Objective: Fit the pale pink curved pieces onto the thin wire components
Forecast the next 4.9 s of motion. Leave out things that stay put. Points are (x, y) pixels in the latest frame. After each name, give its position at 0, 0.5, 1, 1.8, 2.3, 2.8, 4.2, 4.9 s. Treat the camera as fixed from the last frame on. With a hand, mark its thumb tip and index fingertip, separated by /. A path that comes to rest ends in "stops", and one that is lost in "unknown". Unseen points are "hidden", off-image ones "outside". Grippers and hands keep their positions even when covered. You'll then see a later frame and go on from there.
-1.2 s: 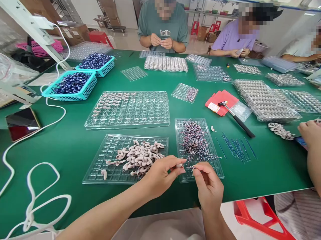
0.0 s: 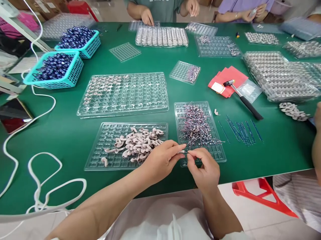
pale pink curved piece: (182, 151) (181, 153) (180, 154) (185, 153) (185, 155) (185, 156) (186, 157) (108, 135)
left hand: (182, 153)/(188, 147) (180, 153)/(185, 147) (181, 154)/(186, 147) (182, 155)/(185, 153) (183, 157)/(187, 156) (182, 157)/(187, 157) (184, 159)/(187, 157) (117, 134)/(117, 135)
right hand: (190, 156)/(188, 155) (188, 156)/(185, 156) (186, 158)/(182, 154) (192, 159)/(190, 154) (192, 159)/(190, 157) (191, 161)/(189, 156) (192, 164)/(189, 157) (196, 162)/(195, 155)

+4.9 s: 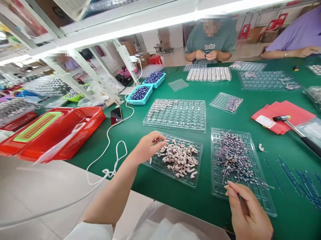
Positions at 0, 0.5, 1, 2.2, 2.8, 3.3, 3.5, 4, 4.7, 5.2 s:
pale pink curved piece: (161, 141) (148, 114) (150, 113) hidden hidden hidden hidden hidden hidden hidden
pale pink curved piece: hidden hidden hidden (217, 183) (207, 175) hidden hidden hidden hidden hidden
thin wire component: hidden hidden hidden hidden (226, 182) (217, 179) (220, 182) (218, 183) (221, 187) (223, 186)
left hand: (167, 141)/(165, 142) (151, 117)/(149, 114) (152, 115)/(151, 113) (224, 182)/(223, 185) (208, 178)/(211, 178) (222, 186)/(216, 179) (218, 181)/(217, 185) (218, 182)/(215, 187) (220, 185)/(213, 186) (220, 186)/(214, 188)

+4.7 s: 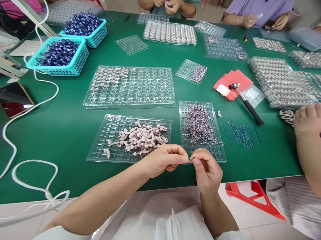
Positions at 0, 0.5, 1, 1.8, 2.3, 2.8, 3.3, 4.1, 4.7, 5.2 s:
pale pink curved piece: hidden hidden (172, 150) (187, 151) (186, 152) (186, 152) (187, 152) (186, 152) (187, 153) (188, 154)
thin wire component: (190, 159) (192, 158) (195, 154) (196, 153) (195, 153) (194, 153) (192, 154) (189, 153) (191, 154) (191, 155)
left hand: (190, 160)/(183, 161) (190, 159)/(185, 162) (176, 149)/(179, 151) (190, 152)/(187, 152) (189, 150)/(188, 155) (189, 150)/(188, 154) (188, 150)/(189, 154) (183, 149)/(186, 153) (185, 155)/(186, 153) (186, 155)/(189, 155)
right hand: (195, 159)/(194, 159) (200, 157)/(199, 157) (202, 155)/(201, 154) (203, 155)/(202, 154) (202, 155)/(201, 154) (200, 156)/(199, 155) (196, 156)/(195, 156) (191, 158)/(190, 153) (191, 159)/(191, 152) (193, 159)/(192, 155)

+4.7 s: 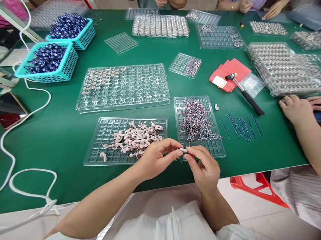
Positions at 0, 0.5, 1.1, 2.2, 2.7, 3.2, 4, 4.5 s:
pale pink curved piece: (183, 151) (183, 152) (184, 153) (159, 144) (75, 95) (94, 84) hidden hidden
pale pink curved piece: hidden hidden hidden hidden hidden hidden (182, 144) (173, 143)
left hand: (181, 153)/(182, 151) (181, 153)/(185, 153) (181, 155)/(185, 154) (157, 145)/(160, 142) (86, 99)/(83, 96) (97, 85)/(92, 83) (181, 147)/(183, 147) (175, 147)/(180, 145)

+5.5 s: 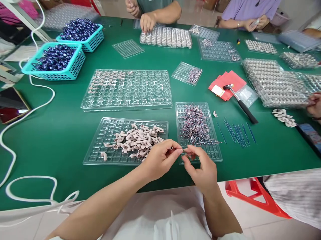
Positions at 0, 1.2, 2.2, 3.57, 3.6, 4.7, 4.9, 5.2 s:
pale pink curved piece: (172, 149) (172, 151) (174, 153) (181, 152) stops
thin wire component: (187, 153) (186, 157) (190, 159) (190, 155) stops
left hand: (180, 150)/(181, 155) (185, 154)/(182, 161) (188, 157)/(183, 161) (185, 156)/(188, 152) stops
right hand: (186, 156)/(186, 148) (189, 160)/(186, 159) (195, 161)/(193, 161) (198, 159)/(197, 158) (197, 159)/(196, 158) (195, 158)/(194, 157) stops

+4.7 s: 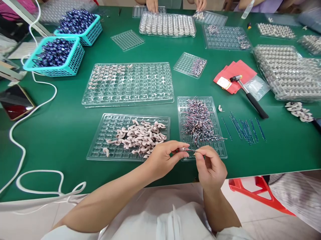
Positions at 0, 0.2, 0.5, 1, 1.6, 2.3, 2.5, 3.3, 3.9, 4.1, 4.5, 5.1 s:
right hand: (198, 156)/(197, 155) (198, 155)/(197, 154) (198, 155)/(197, 155) (197, 155)/(197, 155) (196, 156)/(195, 156) (198, 153)/(196, 155) (197, 154)/(196, 156) (191, 155)/(189, 155) (192, 155)/(190, 151) (192, 155)/(194, 147) (194, 155)/(192, 152) (193, 156)/(192, 154)

